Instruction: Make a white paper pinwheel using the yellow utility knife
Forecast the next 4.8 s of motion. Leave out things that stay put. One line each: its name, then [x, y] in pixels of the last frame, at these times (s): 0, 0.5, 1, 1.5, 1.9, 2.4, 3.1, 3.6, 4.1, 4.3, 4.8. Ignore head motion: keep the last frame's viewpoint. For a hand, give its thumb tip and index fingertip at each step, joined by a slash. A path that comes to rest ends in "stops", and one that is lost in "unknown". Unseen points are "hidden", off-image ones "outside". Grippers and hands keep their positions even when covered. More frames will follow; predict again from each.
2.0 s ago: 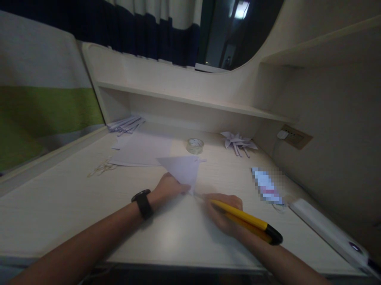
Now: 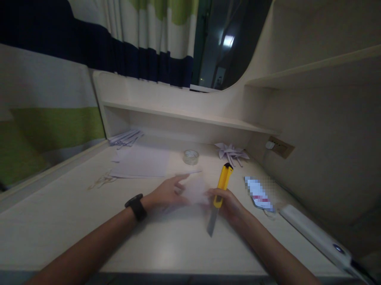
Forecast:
yellow utility knife: [221, 192] [212, 178] [203, 170] [209, 172] [210, 173] [211, 172] [209, 170] [218, 164] [228, 175] [222, 189] [220, 192]
creased white paper square: [194, 189] [188, 182] [182, 171] [189, 175] [192, 183] [188, 178] [182, 174] [181, 173] [181, 177] stops
left hand: [189, 203]/[191, 176] [191, 195]/[187, 172] [186, 185]/[180, 164] [191, 188]/[187, 168] [194, 193]/[201, 180] [185, 176]/[192, 177] [177, 171]/[178, 168] [178, 171]/[175, 169] [180, 175]/[178, 171] stops
right hand: [210, 193]/[208, 194] [198, 181]/[195, 176] [190, 178]/[191, 181] [196, 181]/[199, 185] [197, 183]/[200, 186] [197, 181]/[200, 185] [197, 180]/[203, 183] [209, 169]/[207, 175] [213, 170]/[211, 171] [203, 180]/[207, 179] [201, 182]/[204, 181]

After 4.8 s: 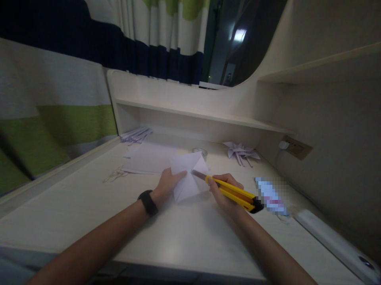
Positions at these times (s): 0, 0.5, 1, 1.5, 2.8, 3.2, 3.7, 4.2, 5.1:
yellow utility knife: [231, 192] [228, 195] [223, 202] [221, 202] [230, 182] [226, 178] [222, 178] [221, 175] [220, 175]
creased white paper square: [189, 175] [189, 176] [189, 177] [188, 176] [191, 170] [188, 178] [183, 186] [185, 189] [194, 192]
left hand: [189, 172]/[187, 169] [189, 172]/[187, 169] [188, 172]/[187, 171] [185, 172]/[185, 172] [186, 170]/[187, 171] [187, 176]/[187, 171] [183, 178]/[184, 176] [182, 182]/[182, 179] [126, 173]/[122, 175]
right hand: [211, 181]/[214, 180] [208, 183]/[210, 183] [205, 190]/[206, 188] [201, 195]/[201, 187] [214, 175]/[212, 169] [222, 174]/[220, 165] [225, 177]/[218, 171] [224, 177]/[218, 170] [225, 175]/[218, 167]

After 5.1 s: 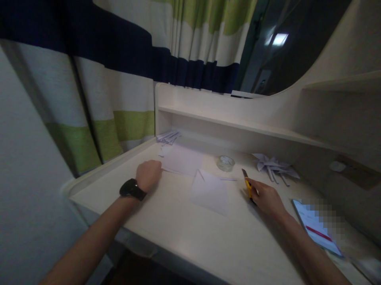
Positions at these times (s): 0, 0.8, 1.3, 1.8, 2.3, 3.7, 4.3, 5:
yellow utility knife: [249, 188] [266, 187] stops
creased white paper square: [209, 192] [209, 192] [209, 192] [209, 192] [209, 192] [209, 192] [209, 192] [219, 190]
wooden toothpick: hidden hidden hidden [227, 190] [227, 190] [226, 191] [231, 187] [236, 186]
left hand: [162, 169]/[158, 171] [188, 172]/[187, 175] [229, 187]/[229, 189] [227, 186]/[223, 193] [225, 185]/[221, 192] [224, 186]/[222, 193] [225, 187]/[223, 192] [224, 213]/[222, 205]
right hand: [254, 189]/[246, 179] [225, 188]/[221, 185] [228, 183]/[226, 183] [229, 192]/[222, 191] [227, 188]/[225, 190] [231, 188]/[229, 189] [236, 183]/[231, 185] [236, 184]/[236, 187]

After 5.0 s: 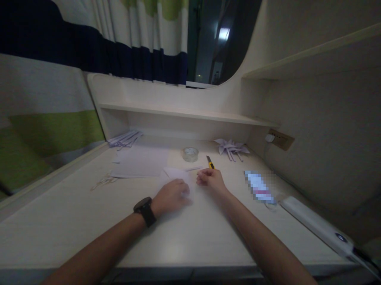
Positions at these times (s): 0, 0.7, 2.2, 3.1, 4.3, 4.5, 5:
left hand: [191, 202]/[188, 195] [195, 203]/[191, 194] [194, 200]/[190, 194] [185, 180]/[185, 185] [187, 182]/[185, 180] stops
right hand: [197, 172]/[199, 175] [199, 170]/[200, 173] [191, 179]/[193, 184] [193, 181]/[190, 179] [192, 184]/[191, 188] [192, 184]/[191, 188] [191, 185]/[188, 187]

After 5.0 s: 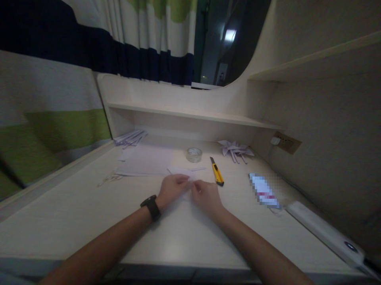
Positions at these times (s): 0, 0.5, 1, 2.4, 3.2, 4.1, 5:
right hand: [194, 185]/[191, 187] [194, 185]/[191, 187] [195, 185]/[191, 186] [194, 186]/[191, 187] [193, 187]/[192, 189] [192, 186]/[187, 183] [188, 194]/[189, 178]

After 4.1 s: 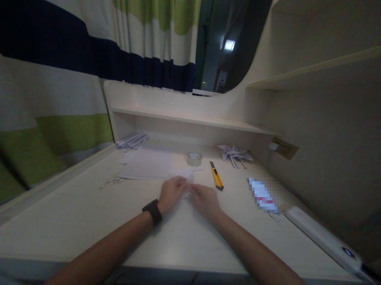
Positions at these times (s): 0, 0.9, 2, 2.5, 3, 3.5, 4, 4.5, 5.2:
creased white paper square: [188, 186] [189, 187] [189, 183] [185, 187] [185, 199] [185, 205] [184, 208] [183, 209] [180, 210]
left hand: [186, 183]/[187, 182] [187, 187]/[191, 188] [191, 192]/[193, 194] [175, 177]/[178, 177] [189, 187]/[197, 177] [189, 184]/[191, 184] [186, 188]/[185, 196] [185, 198]/[185, 196] [184, 199]/[185, 196]
right hand: [192, 190]/[187, 187] [188, 198]/[189, 181] [191, 196]/[193, 190] [191, 197]/[190, 193] [195, 208]/[193, 204] [200, 205]/[197, 199] [198, 204]/[195, 199] [194, 205]/[193, 199] [190, 210]/[189, 203]

